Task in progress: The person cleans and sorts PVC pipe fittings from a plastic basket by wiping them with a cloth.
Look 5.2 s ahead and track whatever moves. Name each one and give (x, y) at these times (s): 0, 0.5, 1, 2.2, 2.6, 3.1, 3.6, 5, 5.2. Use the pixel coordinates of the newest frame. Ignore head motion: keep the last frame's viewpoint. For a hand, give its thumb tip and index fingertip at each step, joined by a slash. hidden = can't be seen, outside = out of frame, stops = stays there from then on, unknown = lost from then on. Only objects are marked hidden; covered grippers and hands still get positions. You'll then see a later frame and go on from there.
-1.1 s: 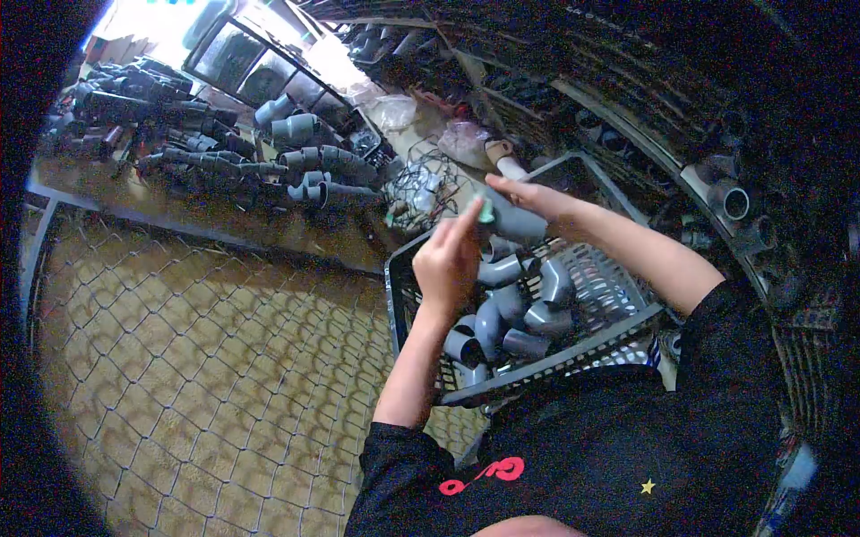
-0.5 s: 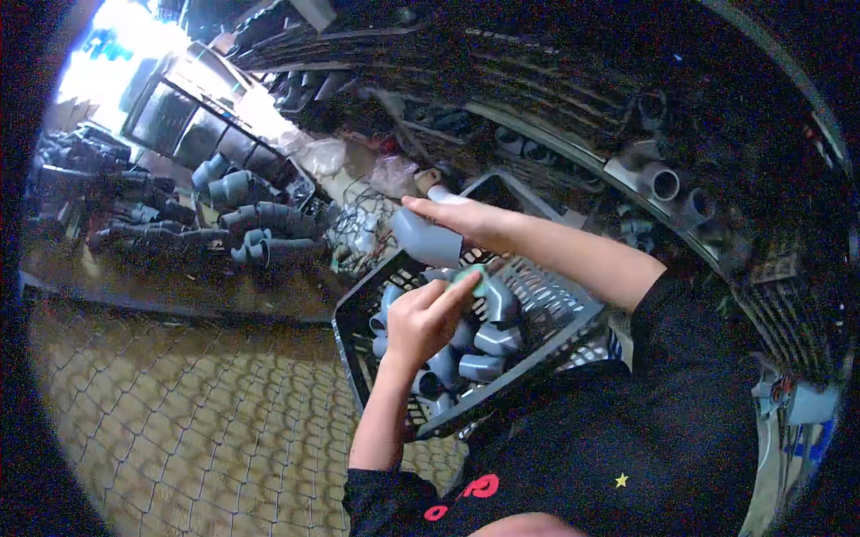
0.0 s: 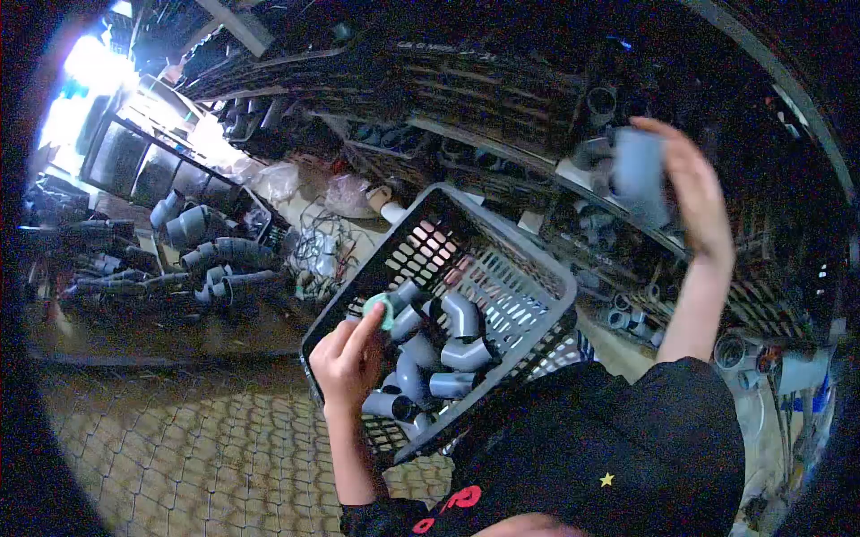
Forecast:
gray PVC elbow fitting: (640, 175) (767, 138) hidden hidden (727, 134) (746, 125) hidden hidden hidden
green cloth: (379, 313) (357, 309) (369, 308) (392, 314) (404, 313) stops
left hand: (368, 331)/(377, 304) (349, 326)/(354, 299) (358, 328)/(366, 299) (380, 333)/(391, 304) (393, 329)/(404, 302) stops
right hand: (663, 147)/(641, 124) (781, 131)/(788, 112) (737, 65)/(747, 47) (737, 80)/(762, 55) (728, 116)/(735, 92) (768, 105)/(784, 87) (729, 69)/(746, 55) (720, 100)/(727, 85) (723, 102)/(729, 88)

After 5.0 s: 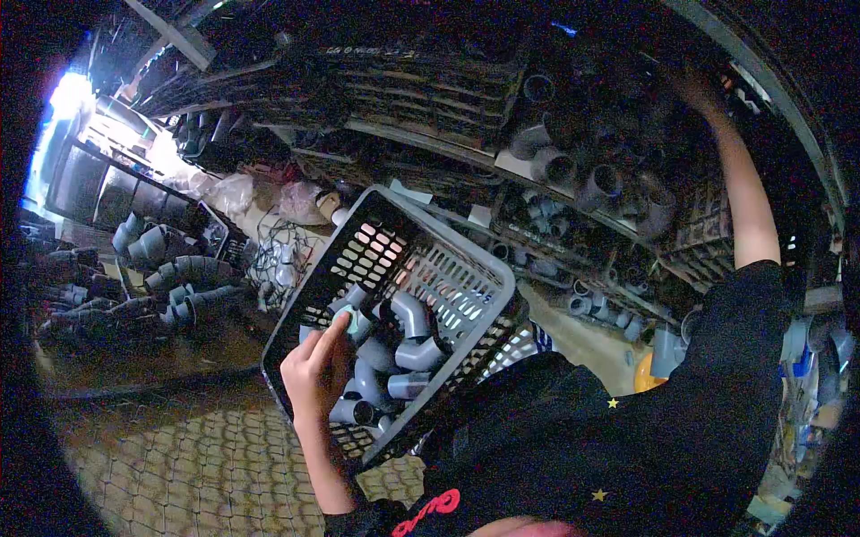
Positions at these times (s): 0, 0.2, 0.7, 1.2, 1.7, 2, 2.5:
green cloth: (352, 322) (348, 322) (274, 310) (208, 285) (57, 292) (113, 205) (328, 67)
gray PVC elbow fitting: (410, 313) (410, 313) (410, 313) (414, 318) (418, 323) (421, 326) (420, 318)
left hand: (341, 340)/(343, 315) (340, 340)/(341, 314) (281, 335)/(265, 305) (225, 308)/(170, 283) (153, 186)/(114, 180) (354, 92)/(372, 24) (285, 206)/(285, 147)
right hand: (672, 80)/(679, 64) (674, 82)/(682, 67) (435, 204)/(447, 162) (375, 324)/(360, 303) (369, 336)/(373, 318) (395, 326)/(405, 305) (391, 317)/(399, 299)

